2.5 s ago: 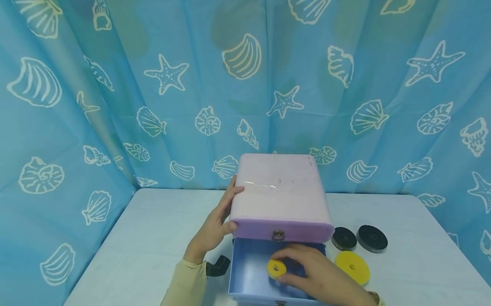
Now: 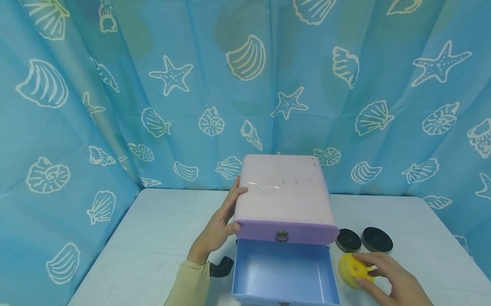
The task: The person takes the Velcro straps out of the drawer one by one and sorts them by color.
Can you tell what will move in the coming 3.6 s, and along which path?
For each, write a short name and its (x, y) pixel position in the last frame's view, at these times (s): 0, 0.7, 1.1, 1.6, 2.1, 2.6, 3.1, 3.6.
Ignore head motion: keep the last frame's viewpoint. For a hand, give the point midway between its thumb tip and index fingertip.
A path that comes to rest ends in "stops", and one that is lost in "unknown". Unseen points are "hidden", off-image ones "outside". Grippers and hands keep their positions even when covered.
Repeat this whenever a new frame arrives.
small yellow Velcro roll: (357, 267) (373, 268) (380, 268) (384, 268) (387, 271) stops
right hand: (350, 262) (368, 261) (376, 261) (380, 262) (383, 268) (383, 272) stops

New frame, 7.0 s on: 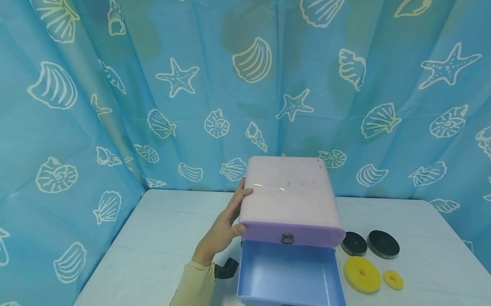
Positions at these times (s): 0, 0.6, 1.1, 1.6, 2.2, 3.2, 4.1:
blue plastic drawer: hidden hidden (288, 266) (288, 258) (288, 253) stops

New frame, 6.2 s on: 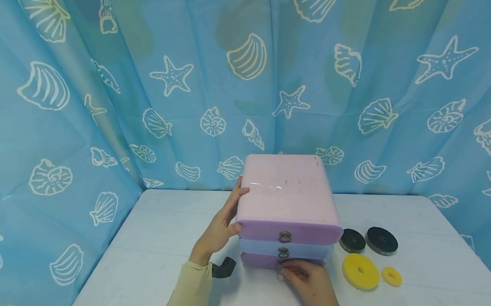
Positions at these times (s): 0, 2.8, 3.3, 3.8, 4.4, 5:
purple plastic drawer: (281, 263) (282, 282) stops

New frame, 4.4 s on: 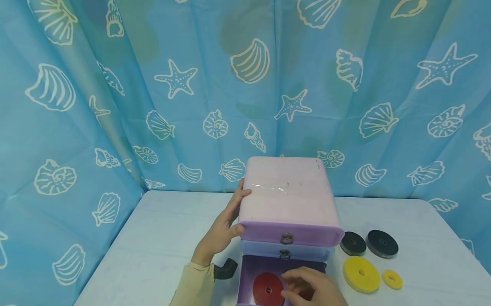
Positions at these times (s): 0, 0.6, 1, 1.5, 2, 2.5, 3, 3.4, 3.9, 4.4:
red Velcro roll: (269, 290) (269, 290) (269, 290) (268, 290) (269, 291) (268, 290) (265, 285) (265, 286) (268, 288) (282, 291)
right hand: (283, 279) (275, 275) (272, 279) (273, 282) (273, 285) (272, 284) (269, 281) (271, 279) (275, 280) (289, 284)

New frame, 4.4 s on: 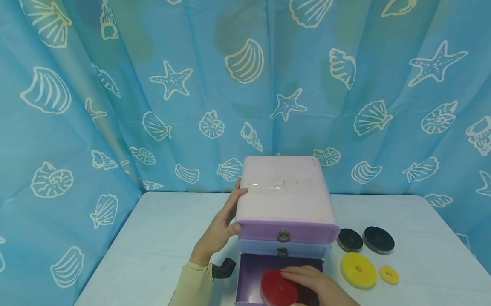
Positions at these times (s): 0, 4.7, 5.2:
red Velcro roll: (279, 288) (361, 300) (361, 300)

